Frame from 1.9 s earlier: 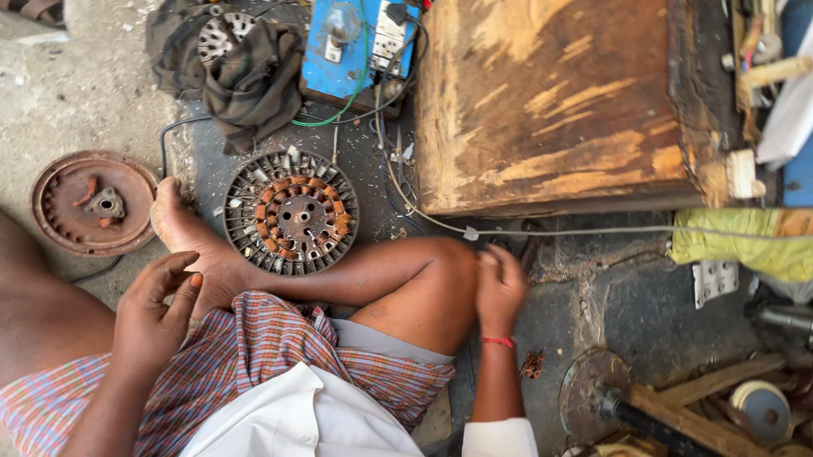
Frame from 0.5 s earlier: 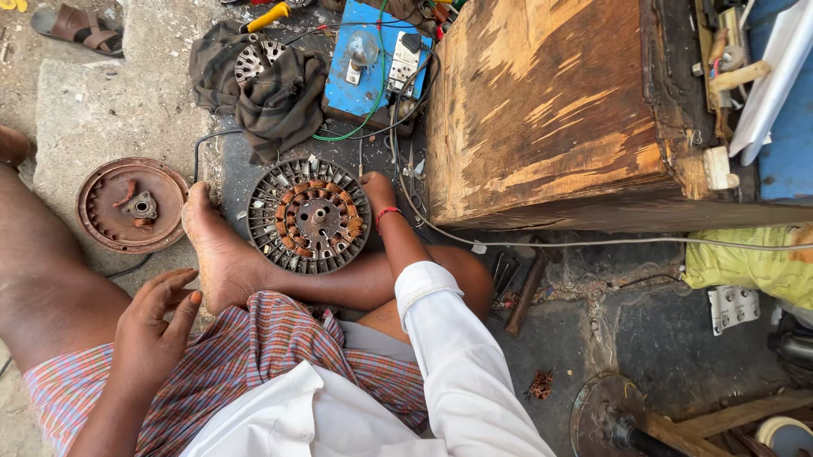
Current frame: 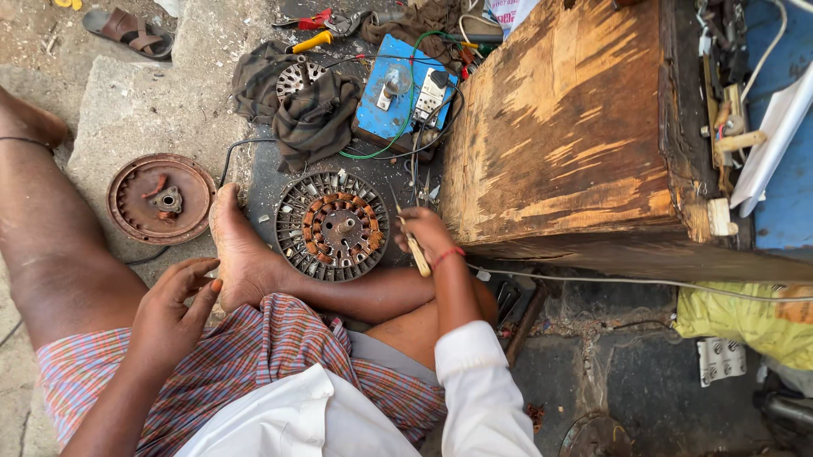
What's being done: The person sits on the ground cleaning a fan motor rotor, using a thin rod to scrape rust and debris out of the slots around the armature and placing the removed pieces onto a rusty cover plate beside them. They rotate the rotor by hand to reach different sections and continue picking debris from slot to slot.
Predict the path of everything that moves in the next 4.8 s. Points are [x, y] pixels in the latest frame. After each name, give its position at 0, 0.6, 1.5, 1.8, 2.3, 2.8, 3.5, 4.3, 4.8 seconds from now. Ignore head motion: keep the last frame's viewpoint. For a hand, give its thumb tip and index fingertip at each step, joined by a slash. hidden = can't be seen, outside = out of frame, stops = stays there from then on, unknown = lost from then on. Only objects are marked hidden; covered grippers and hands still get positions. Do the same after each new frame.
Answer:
long screwdriver with yellowish handle: [410, 237] [447, 276] [544, 381] [520, 381] [482, 382] [482, 382] [512, 379] [439, 318] [387, 318]
left hand: [217, 285]/[215, 262] [250, 272]/[249, 249] [251, 273]/[250, 261] [248, 283]/[250, 263] [243, 278]/[239, 260] [295, 275]/[284, 224] [333, 288]/[332, 206] [316, 284]/[324, 201] [317, 276]/[322, 209]
right hand: [399, 226]/[397, 210] [450, 298]/[448, 280] [524, 389]/[528, 384] [517, 369]/[520, 366] [515, 304]/[517, 296] [390, 251]/[393, 242] [498, 378]/[512, 386] [469, 365]/[468, 353] [428, 361]/[428, 346]

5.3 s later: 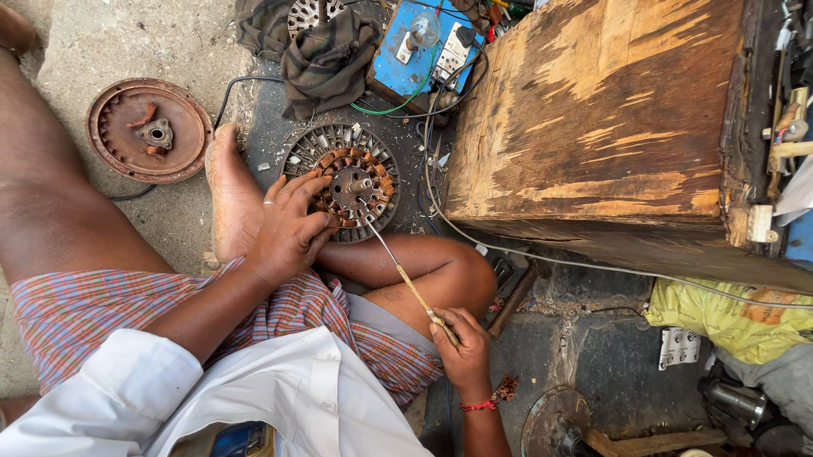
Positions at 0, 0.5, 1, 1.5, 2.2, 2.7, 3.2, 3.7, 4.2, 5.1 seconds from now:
long screwdriver with yellowish handle: [408, 279] [406, 268] [394, 269] [417, 248] [431, 270] [421, 272] [430, 270] [429, 262] [432, 258] [422, 259]
left hand: [336, 231]/[334, 220] [310, 225]/[306, 223] [298, 226]/[298, 226] [241, 95]/[235, 93] [337, 248]/[323, 156] [348, 243]/[353, 154] stops
right hand: [434, 323]/[435, 309] [428, 315]/[429, 303] [417, 315]/[418, 301] [437, 301]/[435, 289] [454, 318]/[453, 303] [449, 315]/[448, 301] [455, 308]/[457, 297] [459, 298]/[459, 288] [466, 298]/[465, 289] [443, 297]/[444, 287]

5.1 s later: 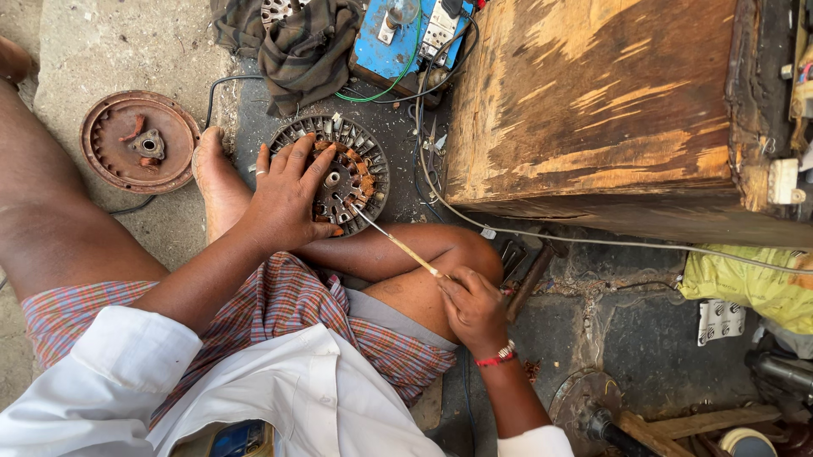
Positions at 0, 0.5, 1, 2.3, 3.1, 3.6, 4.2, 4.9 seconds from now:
long screwdriver with yellowish handle: [403, 248] [393, 238] [391, 205] [396, 190] [452, 172] [432, 234] [401, 270] [404, 265]
small copper coil piece: hidden hidden hidden [315, 150] [107, 115] [157, 152] stops
left hand: [332, 236]/[330, 146] [344, 233]/[331, 135] [338, 236]/[327, 144] [311, 152]/[300, 137] [109, 92]/[90, 86] [319, 201]/[307, 142] [303, 242]/[327, 159] [345, 212]/[309, 128]
right hand: [438, 286]/[437, 275] [423, 278]/[426, 260] [435, 234]/[444, 231] [398, 232]/[401, 237] [433, 229]/[433, 233] [460, 281]/[467, 269] [441, 307]/[444, 290] [439, 308]/[443, 292]

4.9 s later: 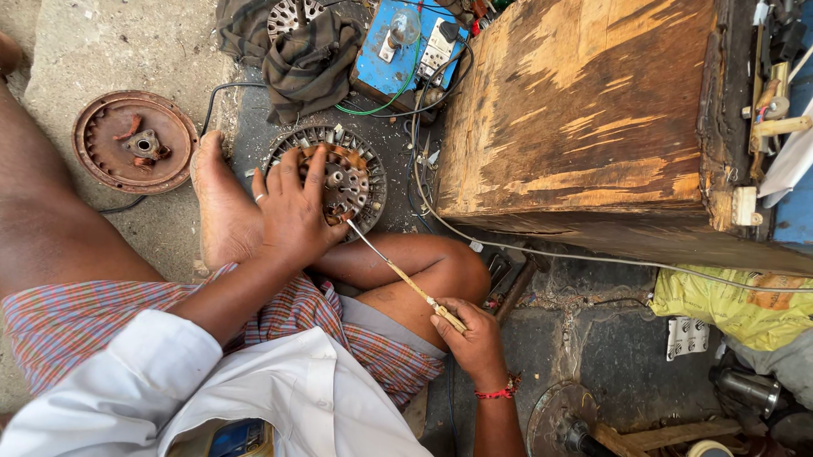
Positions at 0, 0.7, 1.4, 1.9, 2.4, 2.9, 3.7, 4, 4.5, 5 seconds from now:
long screwdriver with yellowish handle: [401, 274] [403, 269] [400, 261] [405, 240] [365, 211] [400, 253] [382, 244] [381, 245] [385, 229] [396, 235]
left hand: [347, 222]/[319, 140] [338, 231]/[332, 142] [338, 231]/[341, 146] [332, 232]/[335, 153] [333, 233]/[336, 148] [329, 230]/[333, 154] [337, 230]/[342, 149] [332, 231]/[337, 150] [333, 230]/[333, 153] [344, 223]/[315, 190]
right hand: [434, 316]/[438, 301] [433, 308]/[439, 296] [426, 297]/[431, 287] [447, 271]/[452, 263] [400, 208]/[406, 207] [431, 294]/[444, 286] [399, 284]/[409, 273] [400, 289]/[410, 276] [415, 270]/[430, 263] [429, 279]/[444, 270]

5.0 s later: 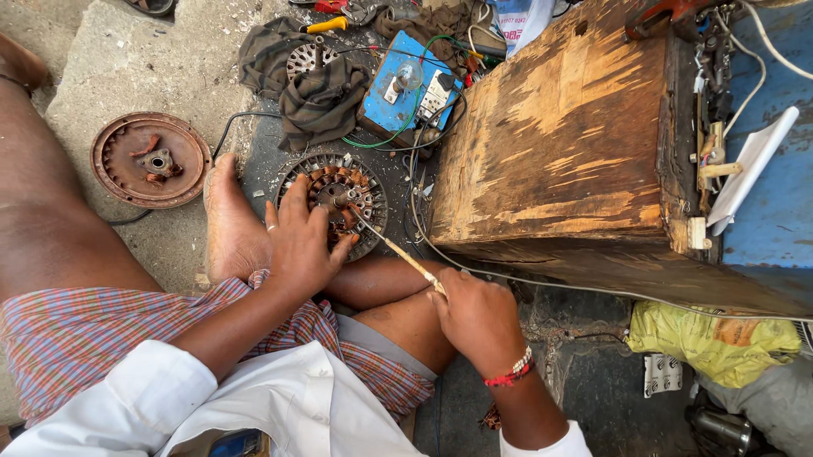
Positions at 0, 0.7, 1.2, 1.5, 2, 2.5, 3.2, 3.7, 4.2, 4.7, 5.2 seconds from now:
long screwdriver with yellowish handle: [401, 253] [425, 266] [427, 264] [421, 261] [436, 241] [437, 234] [419, 200] [411, 197] stops
small copper coil piece: hidden [343, 213] [337, 217] [339, 216] [249, 180] [151, 142] [143, 153] stops
left hand: [351, 242]/[326, 210] [358, 219]/[332, 212] [351, 221]/[338, 219] [350, 223]/[333, 219] [213, 173]/[196, 176] [150, 131]/[139, 134] [342, 236]/[333, 222] [366, 223]/[355, 193] [345, 235]/[350, 210] [372, 237]/[365, 202] [342, 245]/[339, 216]
right hand: [430, 294]/[444, 286] [449, 311]/[459, 302] [444, 308]/[450, 299] [439, 307]/[445, 298] [443, 284]/[446, 279] [443, 280]/[445, 276] [413, 245]/[416, 237] [408, 246]/[411, 239] stops

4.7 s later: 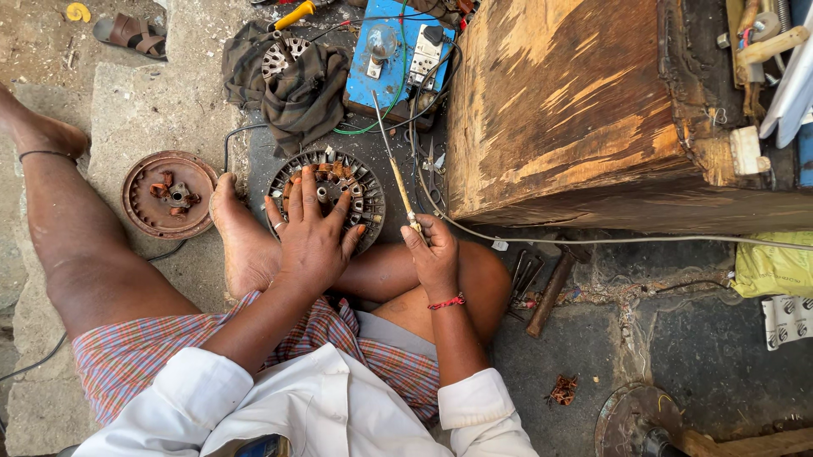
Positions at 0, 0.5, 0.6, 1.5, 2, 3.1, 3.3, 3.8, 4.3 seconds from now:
long screwdriver with yellowish handle: [396, 173] [398, 173] [398, 172] [396, 171] [396, 172] [401, 196] [419, 248] [404, 273] [397, 261]
left hand: [360, 227]/[345, 191] [328, 243]/[318, 213] [318, 236]/[308, 212] [325, 217]/[313, 209] [319, 209]/[306, 203] [169, 176]/[153, 172] [267, 227]/[236, 177] [322, 251]/[308, 170] [323, 250]/[307, 170]
right hand: [406, 228]/[409, 219] [407, 229]/[410, 220] [406, 229]/[411, 220] [405, 229]/[410, 221] [405, 229]/[409, 220] [415, 250]/[419, 237] [446, 298]/[449, 283] [437, 316]/[441, 299] [439, 300]/[438, 283]

